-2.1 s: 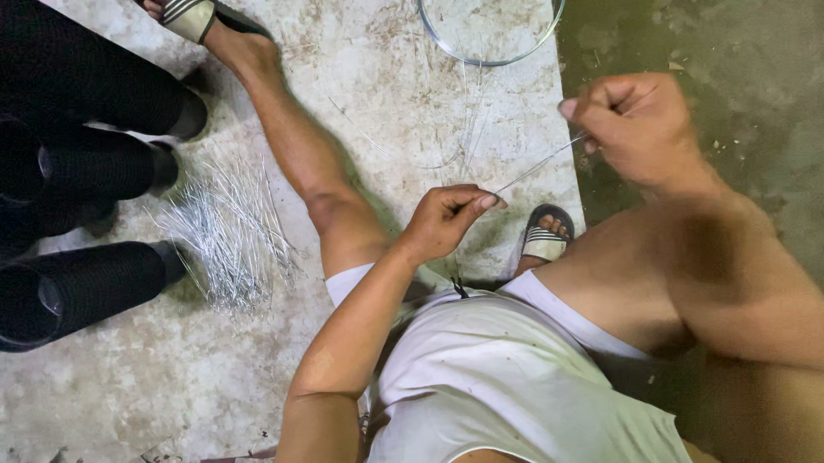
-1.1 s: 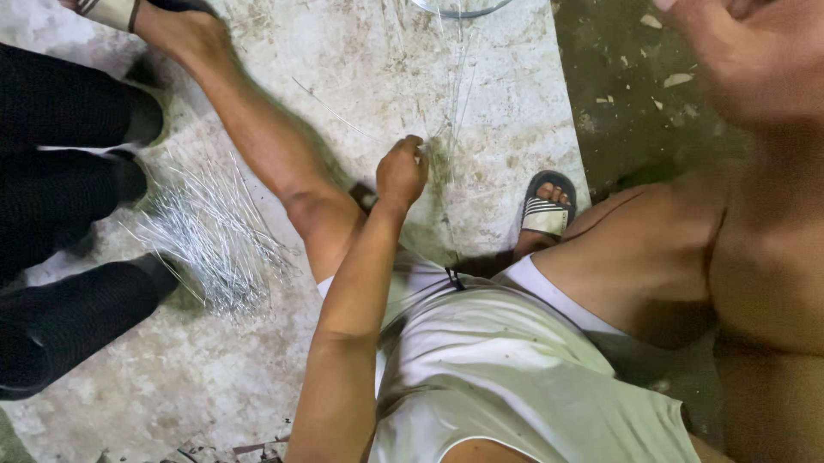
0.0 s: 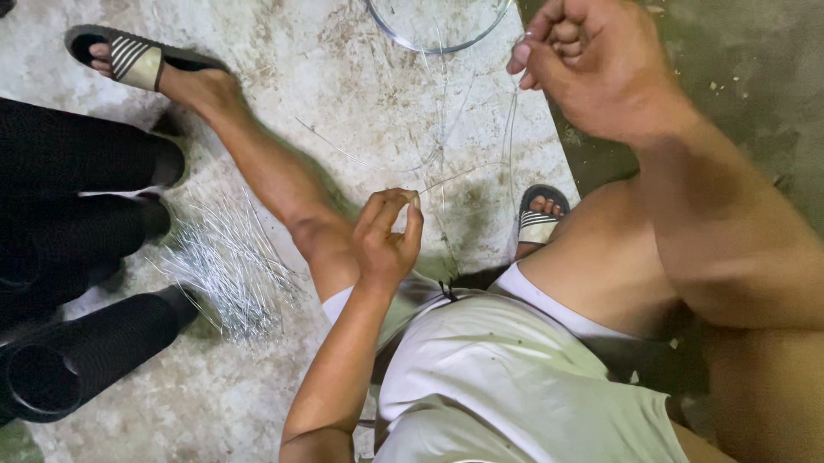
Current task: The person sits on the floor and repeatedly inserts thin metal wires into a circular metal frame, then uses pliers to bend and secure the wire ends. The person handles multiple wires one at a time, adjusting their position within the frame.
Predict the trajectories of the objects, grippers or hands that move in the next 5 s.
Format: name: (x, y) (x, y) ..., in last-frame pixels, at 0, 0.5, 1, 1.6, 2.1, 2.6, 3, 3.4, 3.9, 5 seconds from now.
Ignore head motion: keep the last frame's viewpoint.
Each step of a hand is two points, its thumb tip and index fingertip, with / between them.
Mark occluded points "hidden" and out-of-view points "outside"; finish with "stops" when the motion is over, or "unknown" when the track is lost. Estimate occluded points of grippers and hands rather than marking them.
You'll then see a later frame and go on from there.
thin metal wire: (512, 109) (456, 142) (462, 99) (443, 108) (440, 110) (447, 114) (439, 120) (449, 134) (447, 141) (422, 138)
thin metal wire: (444, 181) (423, 122) (442, 114) hidden hidden hidden hidden hidden hidden hidden
left hand: (413, 201)/(410, 195) (372, 118)/(375, 115) (434, 125)/(428, 89) (434, 121)/(428, 119) (432, 122)/(422, 112) (435, 138)/(432, 128) (424, 153)/(424, 145) (435, 163)/(436, 155) (433, 164)/(431, 156) (415, 150)/(415, 141)
right hand: (524, 46)/(526, 45) (466, 96)/(469, 96) (471, 92)/(473, 76) (462, 120)/(456, 81) (464, 90)/(460, 89) (470, 88)/(466, 89) (478, 101)/(456, 103) (472, 110)/(468, 103) (471, 120)/(470, 114) (437, 163)/(430, 155)

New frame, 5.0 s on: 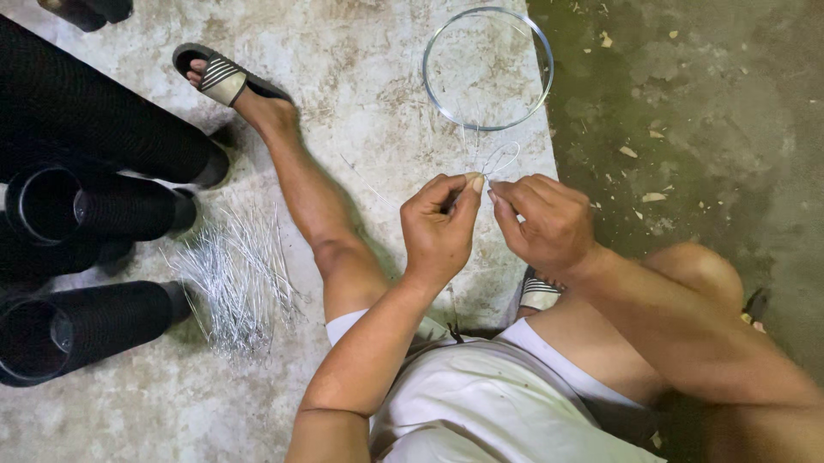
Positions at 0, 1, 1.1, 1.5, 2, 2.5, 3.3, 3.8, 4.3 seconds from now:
thin metal wire: (488, 175) (484, 204) (486, 207) (484, 201) (492, 218) (484, 213) (481, 221) (486, 227) (481, 230)
left hand: (479, 184)/(479, 177) (471, 209)/(472, 201) (471, 209)/(474, 201) (471, 203)/(472, 194) (479, 228)/(485, 220) (470, 218)/(474, 207) (475, 226)/(466, 231) (470, 236)/(472, 229) (470, 235)/(467, 232)
right hand: (496, 198)/(494, 189) (495, 220)/(489, 220) (495, 219)/(490, 221) (492, 216)/(491, 212) (505, 213)/(502, 206) (494, 226)/(489, 229) (491, 225)/(500, 218) (508, 213)/(490, 203) (486, 233)/(490, 222)

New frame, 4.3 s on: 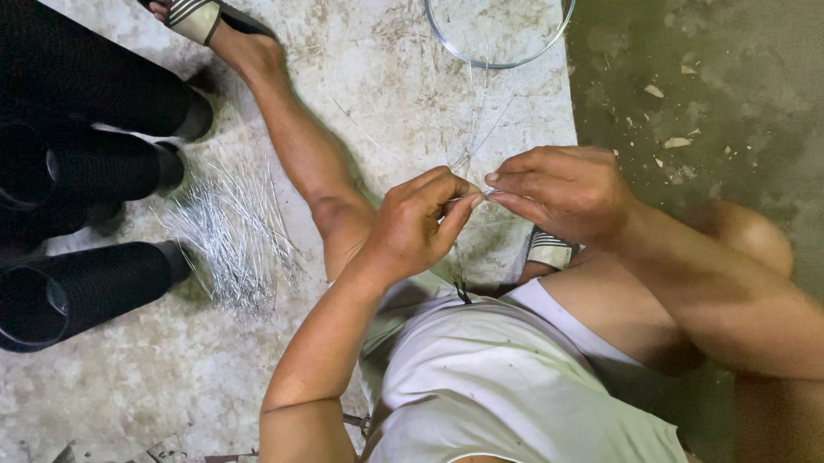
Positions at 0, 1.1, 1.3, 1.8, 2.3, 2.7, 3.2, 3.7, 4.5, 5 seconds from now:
thin metal wire: (487, 194) (494, 201) (490, 200) (487, 202) (494, 203) (499, 226) (491, 220) (486, 221) (479, 164) (448, 112)
left hand: (475, 199)/(471, 196) (481, 206)/(478, 211) (478, 203)/(478, 212) (478, 203)/(477, 210) (486, 212)/(480, 217) (485, 241)/(482, 235) (474, 243)/(479, 227) (472, 231)/(473, 230) (449, 183)/(441, 168) (486, 165)/(489, 162)
right hand: (493, 197)/(498, 184) (511, 224)/(501, 199) (501, 215)/(500, 195) (495, 208)/(495, 196) (502, 205)/(502, 200) (507, 223)/(505, 232) (501, 217)/(500, 216) (501, 215)/(496, 223) (525, 163)/(523, 168) (519, 175)/(521, 159)

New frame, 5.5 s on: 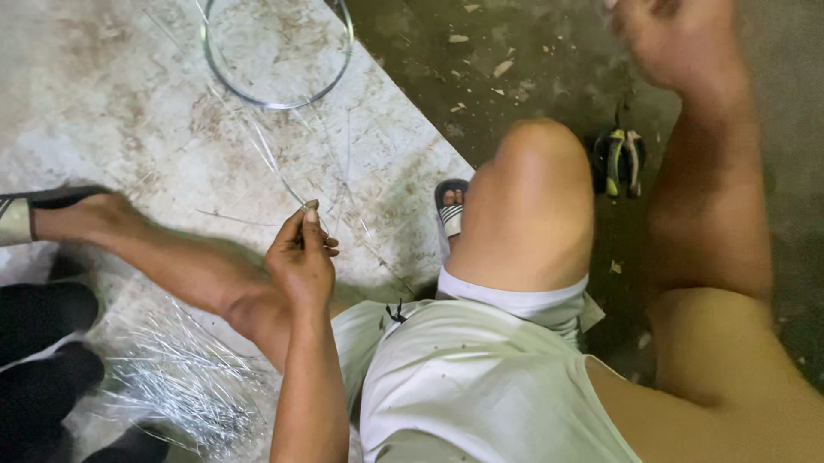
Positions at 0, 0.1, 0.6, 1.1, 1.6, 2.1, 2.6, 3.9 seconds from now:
thin metal wire: (273, 165) (288, 161) (291, 148) (221, 178) (178, 219) (211, 195) (224, 189) (247, 174)
pliers with yellow-green handles: (617, 157) (617, 157) (625, 123) (491, 79) (271, 291) (274, 293) (291, 278) (298, 290)
left hand: (312, 214)/(316, 205) (321, 215)/(326, 207) (314, 220)/(306, 211) (231, 264)/(219, 258) (209, 308)/(197, 299) (222, 296)/(216, 293) (230, 290)/(226, 287) (252, 278)/(271, 280)
right hand: (633, 4)/(626, 11) (603, 100)/(612, 94) (612, 162)/(654, 118) (518, 88)/(516, 78) (345, 278)/(324, 267) (345, 283)/(326, 269) (356, 272)/(350, 261) (359, 289)/(329, 275)

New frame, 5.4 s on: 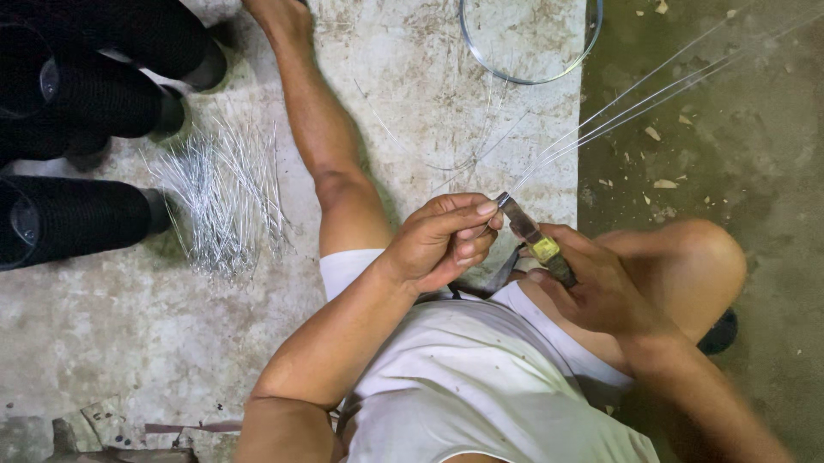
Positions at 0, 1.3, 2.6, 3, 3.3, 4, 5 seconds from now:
thin metal wire: (573, 141) (561, 124) (557, 131) (553, 129) (549, 132) (555, 139) (545, 141)
pliers with yellow-green handles: (542, 246) (532, 231) (534, 238) (536, 240) (535, 239) (542, 244) (541, 242)
left hand: (482, 208)/(494, 224) (481, 201)/(481, 179) (483, 203)/(486, 199) (486, 201)/(494, 205) (485, 204)/(494, 208) (487, 203)/(502, 212) (485, 205)/(500, 214)
right hand: (534, 278)/(533, 239) (532, 267)/(527, 252) (533, 271)/(533, 261) (533, 278)/(522, 263) stops

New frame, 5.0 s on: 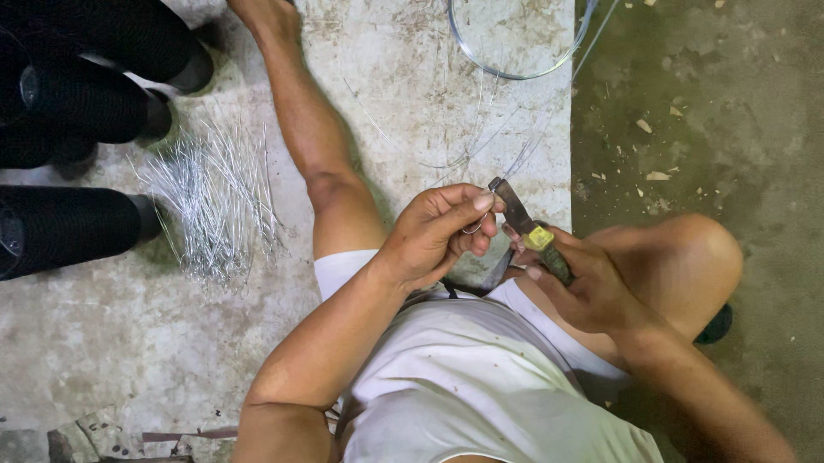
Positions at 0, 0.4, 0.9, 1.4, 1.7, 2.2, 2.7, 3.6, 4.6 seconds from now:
thin metal wire: (538, 135) (545, 135) (534, 135) (548, 148) (537, 135) (523, 129) (521, 137) (529, 143) (510, 164)
left hand: (479, 201)/(494, 209) (486, 210)/(495, 219) (481, 207)/(487, 213) (482, 218)/(491, 221) (478, 212)/(485, 212) (478, 207)/(480, 202) (478, 209)/(477, 203) (474, 214)/(479, 218) (469, 216)/(476, 222)

